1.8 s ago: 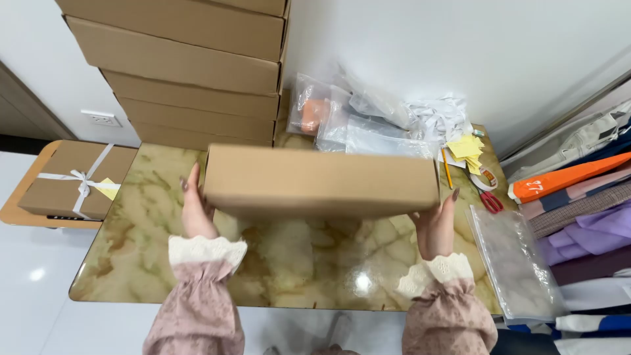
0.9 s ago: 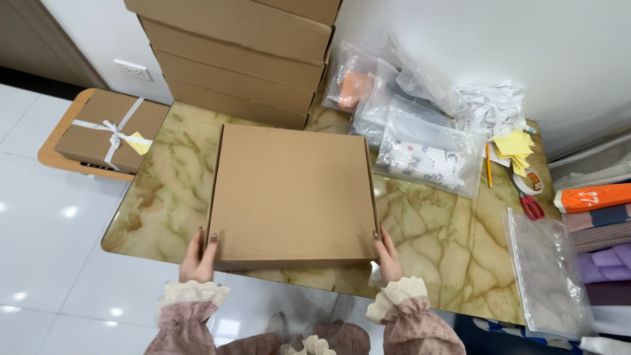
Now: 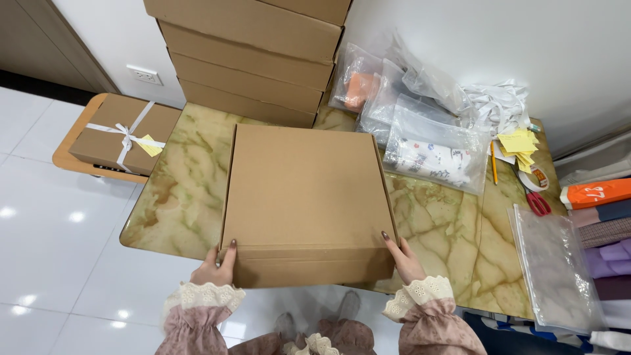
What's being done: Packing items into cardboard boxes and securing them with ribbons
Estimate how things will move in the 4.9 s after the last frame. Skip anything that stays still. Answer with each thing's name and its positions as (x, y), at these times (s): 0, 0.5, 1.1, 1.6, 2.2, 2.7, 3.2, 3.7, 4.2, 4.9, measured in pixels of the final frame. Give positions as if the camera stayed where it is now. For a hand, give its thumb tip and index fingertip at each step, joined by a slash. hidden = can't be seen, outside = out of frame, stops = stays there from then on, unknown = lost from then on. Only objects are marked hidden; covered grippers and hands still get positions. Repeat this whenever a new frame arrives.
plain brown cardboard box: (307, 197) (317, 197) (314, 155) (296, 148) (297, 118) stops
clear zip bag with white cloth: hidden hidden (300, 185) (300, 185) (293, 188) (294, 186) (320, 199) (505, 184) (533, 76) (463, 80)
left hand: (234, 242)/(221, 245) (203, 215)/(204, 270) (289, 258)/(280, 257) (267, 271)/(258, 290) (255, 203)/(223, 193) (256, 209)/(246, 198) unknown
right hand: (386, 236)/(402, 237) (447, 225)/(426, 204) (438, 115)/(443, 102) (416, 79)/(427, 60) (335, 213)/(349, 185) (339, 191)/(348, 192) (373, 213)/(375, 215) (531, 217)/(527, 215) (540, 110)/(540, 109) (468, 93)/(481, 79)

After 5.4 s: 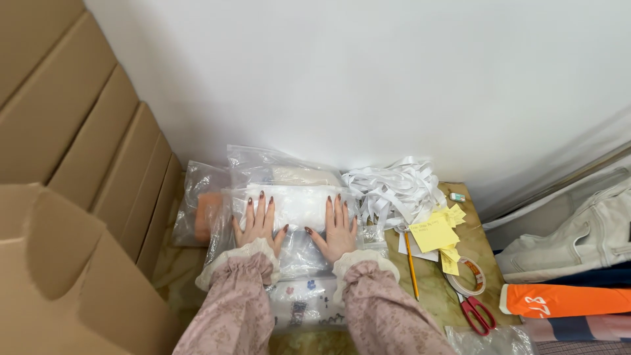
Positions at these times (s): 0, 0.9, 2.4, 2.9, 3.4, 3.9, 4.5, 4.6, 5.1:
plain brown cardboard box: (69, 281) (69, 281) outside outside outside outside outside outside outside
clear zip bag with white cloth: (294, 219) (266, 245) stops
right hand: (308, 229)/(327, 201) outside/(138, 300) outside outside outside outside outside outside outside

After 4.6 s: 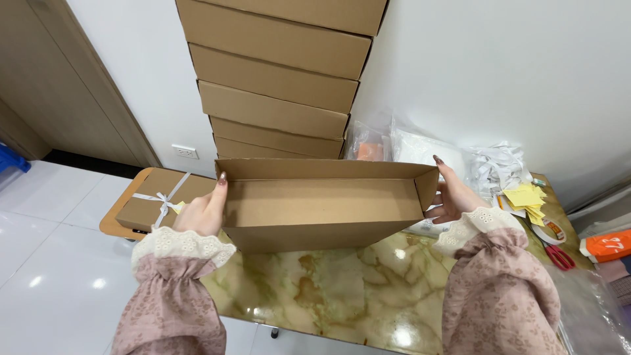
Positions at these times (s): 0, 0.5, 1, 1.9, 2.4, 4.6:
plain brown cardboard box: (325, 207) (324, 203) (321, 200) (313, 202) (313, 258) (302, 310)
left hand: (226, 174)/(223, 192) (235, 182)/(222, 181) (234, 183)/(225, 177) (242, 185)/(226, 188) (235, 287)/(221, 270) unknown
right hand: (437, 158)/(418, 191) (428, 161)/(413, 186) (410, 188)/(415, 191) (391, 186)/(400, 175) (394, 291)/(406, 260) unknown

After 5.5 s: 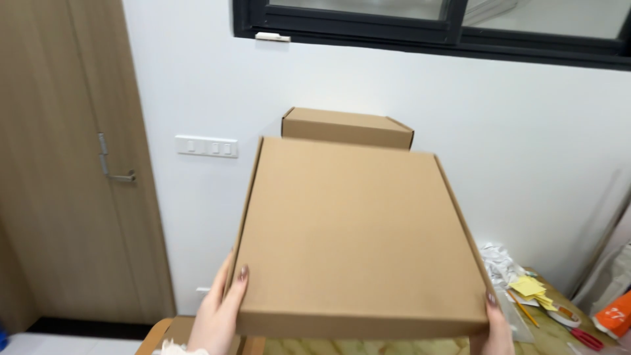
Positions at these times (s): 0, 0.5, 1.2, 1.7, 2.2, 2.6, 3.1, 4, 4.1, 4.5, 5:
plain brown cardboard box: (355, 237) (363, 110) (351, 104) (347, 106) hidden hidden hidden hidden hidden hidden hidden
left hand: (245, 268)/(237, 251) (288, 96)/(269, 101) (320, 132)/(312, 111) (313, 160)/(302, 140) outside/(275, 353) outside outside outside outside outside outside/(144, 351)
right hand: (488, 295)/(479, 296) (452, 123)/(457, 119) (381, 133)/(394, 116) (375, 154)/(389, 137) (338, 353)/(336, 339) outside/(339, 350) outside outside outside outside (209, 326)/(222, 335)

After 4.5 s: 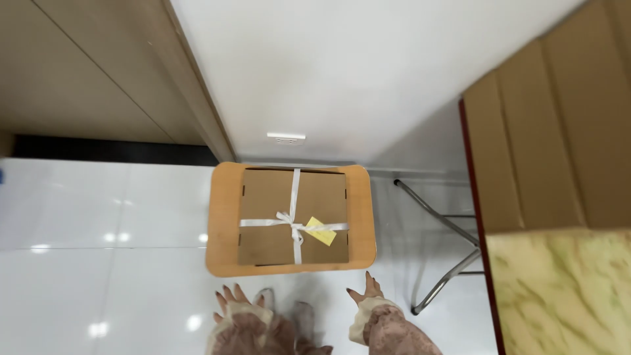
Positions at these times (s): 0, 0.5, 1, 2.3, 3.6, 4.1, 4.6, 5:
cardboard box tied with ribbon: (294, 217) (299, 224) (299, 254) outside outside outside outside outside
yellow paper note: (320, 232) (320, 232) (342, 272) outside outside outside outside outside
white ribbon: (292, 224) (292, 224) (299, 264) outside outside outside outside outside
left hand: (262, 294)/(236, 282) (240, 268)/(244, 240) (217, 329)/(222, 299) outside outside outside outside outside
right hand: (349, 288)/(368, 270) (349, 232)/(360, 232) (370, 284)/(370, 275) outside outside outside outside outside

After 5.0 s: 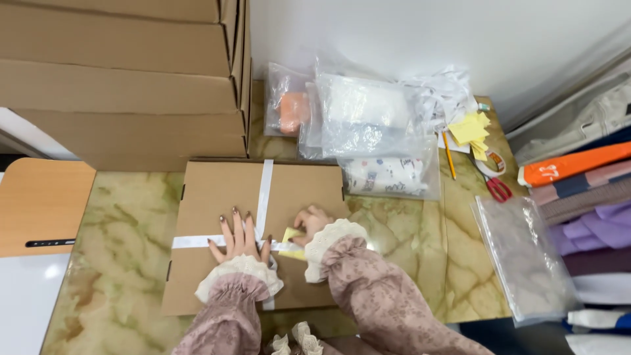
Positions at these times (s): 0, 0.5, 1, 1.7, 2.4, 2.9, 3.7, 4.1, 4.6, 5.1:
yellow paper note: (293, 244) (292, 253) (337, 197) (466, 131) stops
white ribbon: (264, 245) (266, 235) (266, 235) (266, 235) (266, 235) (259, 235) (256, 235) (244, 244) (252, 241) (259, 240)
left hand: (267, 240)/(248, 215) (270, 237)/(252, 215) (292, 219)/(271, 191) (323, 197)/(307, 175) (285, 199)/(268, 184) (239, 250)/(228, 228) (237, 265)/(224, 240) stops
right hand: (294, 239)/(297, 228) (293, 235)/(295, 234) (359, 181)/(363, 179) (492, 137)/(490, 140) (388, 204)/(386, 195) (276, 241)/(279, 231) (256, 231)/(257, 230) (268, 162)/(267, 168) (267, 223)/(276, 217) (261, 244)/(264, 242)

